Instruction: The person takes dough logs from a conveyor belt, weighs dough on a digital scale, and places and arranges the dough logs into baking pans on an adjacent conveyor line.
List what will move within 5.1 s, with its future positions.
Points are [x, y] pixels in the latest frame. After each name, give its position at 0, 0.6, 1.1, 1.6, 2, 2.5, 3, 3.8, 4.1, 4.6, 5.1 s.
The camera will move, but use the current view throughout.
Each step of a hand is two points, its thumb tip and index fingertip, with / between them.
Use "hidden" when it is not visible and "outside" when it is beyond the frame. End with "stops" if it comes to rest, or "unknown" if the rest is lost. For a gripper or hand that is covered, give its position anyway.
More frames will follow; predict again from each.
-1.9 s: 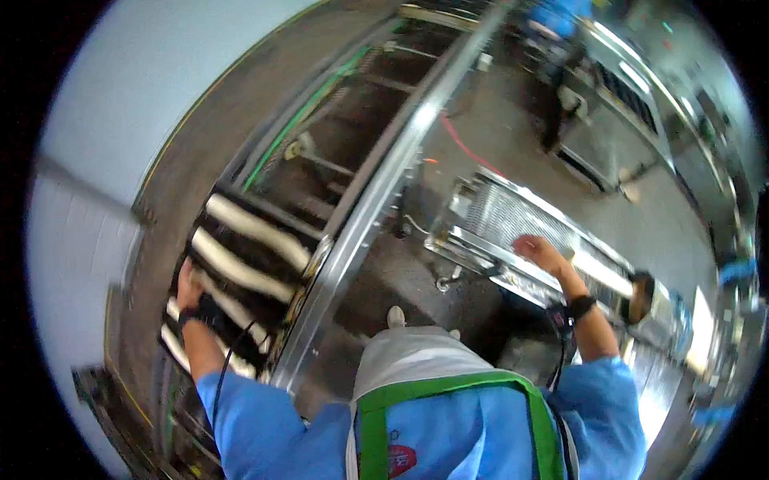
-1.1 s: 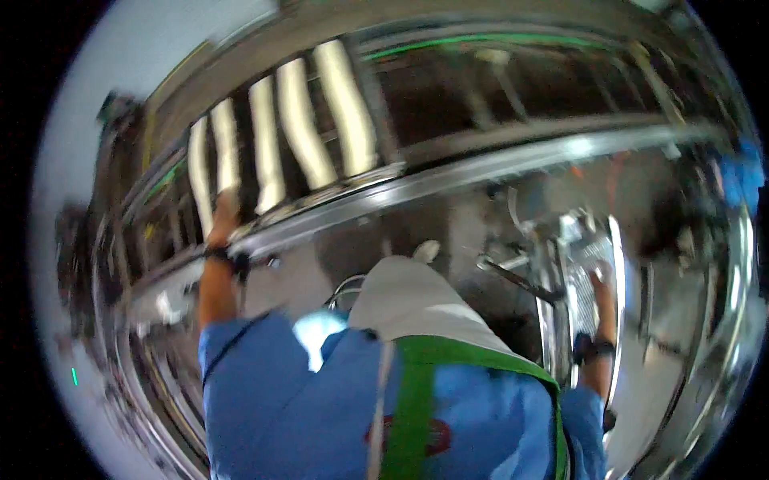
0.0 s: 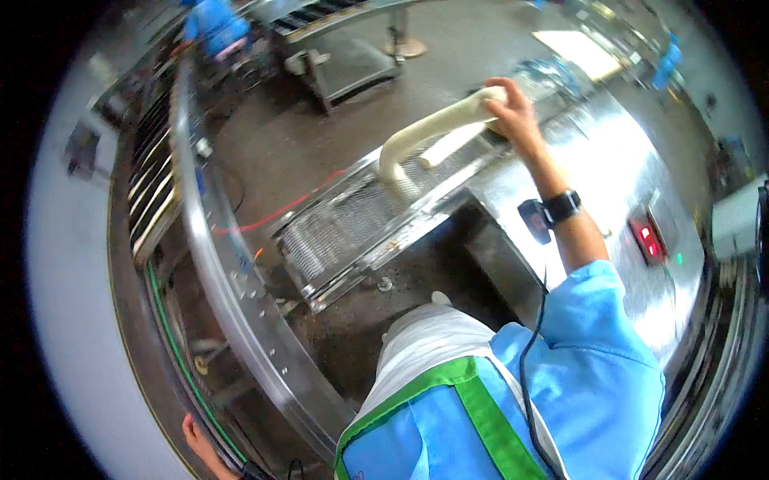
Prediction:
dough log: [427, 128] [560, 193] [553, 178] [552, 179] [546, 177] [543, 179] [527, 152] hidden hidden hidden hidden
dough log: [453, 143] [453, 143] [427, 152] [398, 168] [373, 182] [339, 191] [282, 160] [158, 209] [150, 221] [147, 253] [158, 274]
dough log: hidden hidden hidden [453, 144] [453, 144] [453, 144] [453, 144] [418, 170] [384, 152] [150, 153] [161, 262]
left hand: [194, 423]/[191, 416] [418, 201]/[419, 182] [402, 188]/[394, 163] [370, 205]/[360, 182] [349, 215]/[341, 195] [316, 225]/[307, 212] [278, 165]/[284, 164] [163, 203]/[170, 208] [162, 221]/[163, 222] [186, 231]/[178, 231] [191, 242]/[189, 246]
right hand: [487, 103]/[487, 88] [589, 246]/[599, 228] [579, 229]/[586, 214] [568, 238]/[578, 225] [566, 229]/[575, 218] [562, 233]/[572, 219] [498, 163]/[494, 141] [424, 147]/[414, 133] [356, 124]/[357, 120] [112, 160]/[121, 157] [248, 143]/[251, 141]

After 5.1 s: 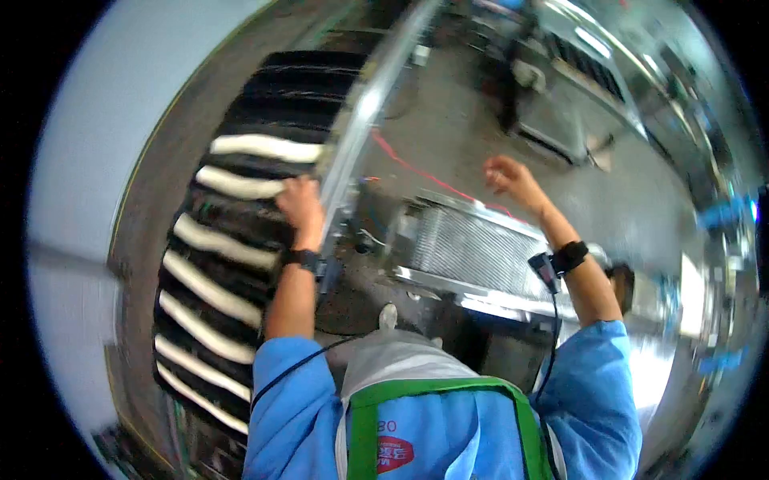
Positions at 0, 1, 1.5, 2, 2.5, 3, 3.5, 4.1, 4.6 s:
dough log: hidden [582, 364] [619, 303] [311, 45] [285, 115] [283, 115] [286, 114] [315, 92] [315, 92]
dough log: hidden [592, 367] [630, 305] [343, 38] [310, 89] [311, 84] [303, 84] [327, 75] [327, 75]
dough log: [240, 185] [234, 214] [234, 214] [234, 214] [234, 214] [234, 214] [234, 214] [234, 214] hidden
dough log: hidden [559, 279] [434, 173] [273, 147] [263, 152] [263, 152] [263, 152] [263, 152] hidden
left hand: [311, 183]/[304, 184] [554, 285]/[546, 283] [435, 165]/[427, 152] [297, 145]/[288, 148] [289, 124]/[285, 116] [317, 123]/[314, 124] [329, 140]/[316, 127] [382, 86]/[375, 86] [473, 105]/[470, 103]
right hand: [486, 175]/[484, 168] [565, 411]/[566, 406] [658, 313]/[652, 299] [373, 39]/[370, 36] [365, 101]/[364, 99] [341, 104]/[335, 93] [337, 109]/[316, 103] [437, 107]/[433, 97] [516, 110]/[520, 105]

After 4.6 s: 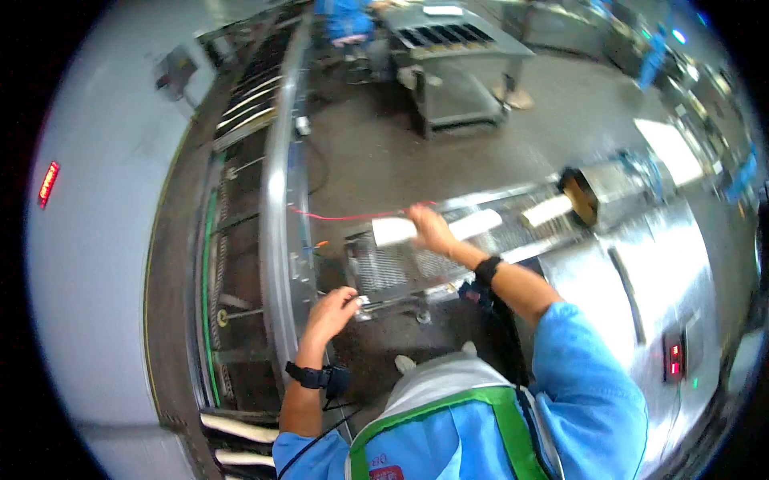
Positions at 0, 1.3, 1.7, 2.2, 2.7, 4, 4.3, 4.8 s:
dough log: [436, 228] [621, 290] stops
dough log: [547, 211] [562, 237] [606, 315] [615, 291] [611, 297] [610, 293] stops
dough log: hidden hidden [572, 206] [572, 206] [572, 206] [507, 217] [484, 217] [215, 170]
left hand: [358, 302]/[353, 294] [565, 264]/[563, 252] [579, 306]/[580, 289] [550, 290]/[551, 278] [528, 261]/[530, 242] [464, 241]/[459, 226] [469, 217]/[477, 215] [226, 152]/[222, 150]
right hand: [413, 234]/[413, 222] [621, 332]/[621, 330] [606, 341]/[612, 334] [618, 323]/[628, 319] [610, 351]/[624, 335] [611, 345]/[624, 328] [617, 339]/[627, 324] [599, 308]/[607, 297]

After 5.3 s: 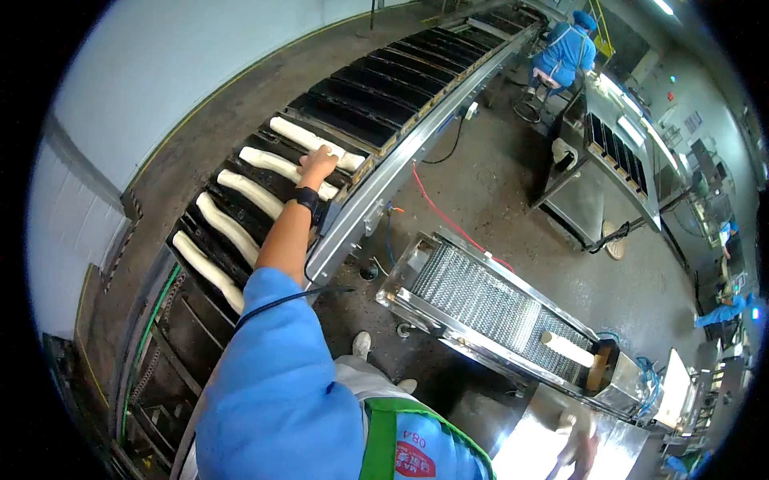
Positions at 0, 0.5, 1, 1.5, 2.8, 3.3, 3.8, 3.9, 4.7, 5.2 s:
dough log: hidden hidden hidden [560, 457] [315, 131] [315, 131] [315, 131] [315, 131] [315, 131] hidden
dough log: [582, 430] [418, 81] [333, 112] [333, 112] [333, 112] [280, 147] [253, 172] [249, 174] [247, 178] hidden
dough log: [571, 426] [368, 66] [308, 137] hidden [223, 200] [223, 200] [223, 200] [223, 200] [223, 200] hidden
dough log: [315, 143] [291, 154] [225, 191] [225, 191] [225, 191] [225, 191] [225, 191] [225, 191] hidden hidden
dough log: [567, 349] [567, 349] [567, 349] [490, 281] [327, 117] [289, 148] [289, 148] [289, 148] [289, 148] hidden
dough log: hidden hidden hidden [594, 350] hidden [571, 280] [570, 203] [563, 159] [326, 142] hidden
left hand: [333, 157]/[327, 150] [338, 196]/[339, 190] [343, 170]/[344, 155] [524, 310]/[542, 297] [331, 114]/[330, 114] [297, 172]/[296, 163] [273, 195]/[258, 181] [281, 188]/[272, 170] [326, 191]/[315, 199] [463, 198]/[461, 196]
right hand: [594, 406]/[591, 398] [445, 98]/[448, 94] [431, 213]/[434, 200] [541, 465]/[559, 465] [413, 94]/[416, 93] [531, 253]/[529, 238] [581, 180]/[584, 160] [596, 130]/[598, 116] [426, 189]/[424, 183] [502, 264]/[503, 264]

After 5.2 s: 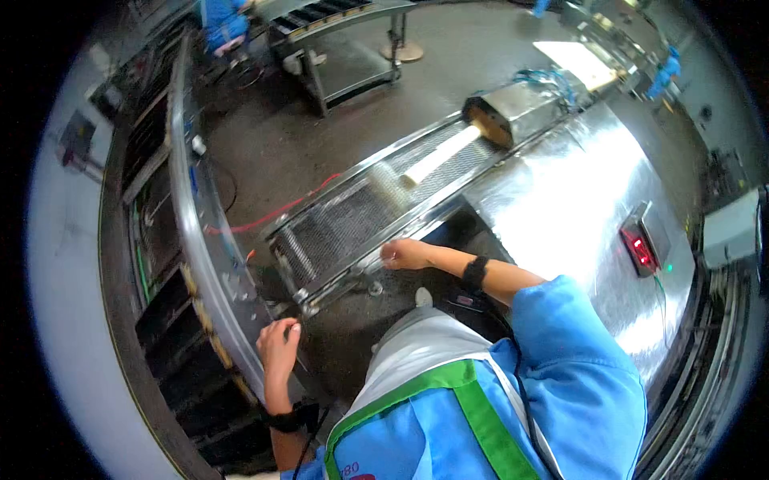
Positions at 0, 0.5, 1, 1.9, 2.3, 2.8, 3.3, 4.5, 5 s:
dough log: [442, 154] [442, 154] [425, 162] [679, 246] [659, 233] [657, 232] [636, 219] [487, 147] outside
dough log: hidden hidden [491, 135] [491, 135] [491, 135] [478, 143] [454, 154] outside [222, 470]
left hand: [296, 328]/[292, 325] [393, 209]/[386, 183] [374, 210]/[366, 190] [455, 153]/[456, 130] [426, 158]/[430, 135] [415, 165]/[407, 143] [377, 201]/[375, 174] [151, 390]/[121, 342] [238, 423]/[238, 419]
right hand: [386, 266]/[385, 260] [488, 208]/[483, 199] [422, 171]/[416, 161] [671, 236]/[679, 228] [648, 222]/[659, 219] [680, 238]/[685, 240] [621, 235]/[629, 226] [495, 140]/[477, 137] [183, 397]/[178, 391]

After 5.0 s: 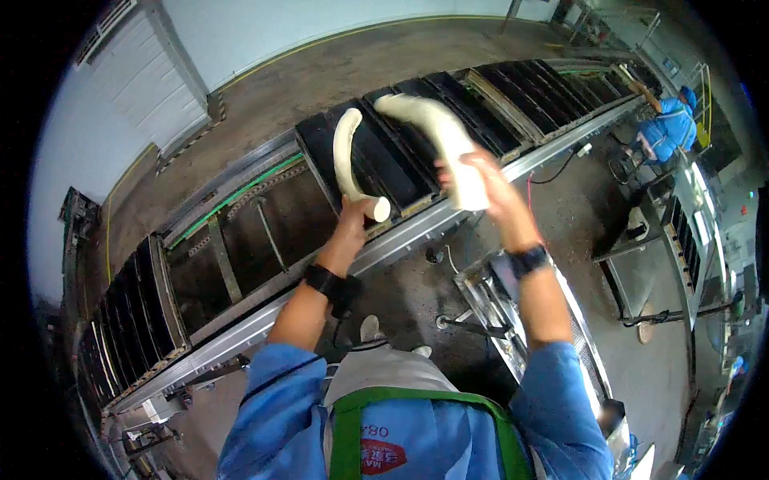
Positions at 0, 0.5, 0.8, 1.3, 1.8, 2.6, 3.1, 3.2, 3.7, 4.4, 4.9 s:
dough log: [442, 132] [336, 167] [351, 161] [444, 150] [473, 151] stops
dough log: [346, 168] [314, 189] [331, 187] [421, 166] [417, 158] [409, 159] stops
dough log: [564, 333] [564, 333] [564, 333] [564, 333] [570, 308] [480, 140] stops
dough log: hidden hidden hidden [602, 364] [602, 364] [602, 364] [612, 337] [641, 302] [418, 129] [338, 173] [338, 173]
dough log: hidden hidden hidden hidden hidden hidden hidden hidden hidden [594, 398] [618, 316]
left hand: [366, 195]/[359, 191] [327, 164]/[328, 147] [322, 165]/[311, 152] [402, 213]/[412, 197] [425, 206]/[421, 196] [409, 212]/[406, 204] [434, 203]/[433, 188] [437, 204]/[425, 194] [387, 234]/[379, 226] [358, 230]/[352, 231] [334, 216]/[333, 207]
right hand: [462, 159]/[448, 147] [366, 211]/[369, 191] [383, 197]/[386, 183] [433, 173]/[434, 156] [549, 267]/[554, 251] [543, 273]/[555, 253] [602, 318]/[610, 304] [644, 294]/[656, 274] [482, 165]/[489, 152] [579, 381]/[584, 372] [653, 320]/[657, 318]

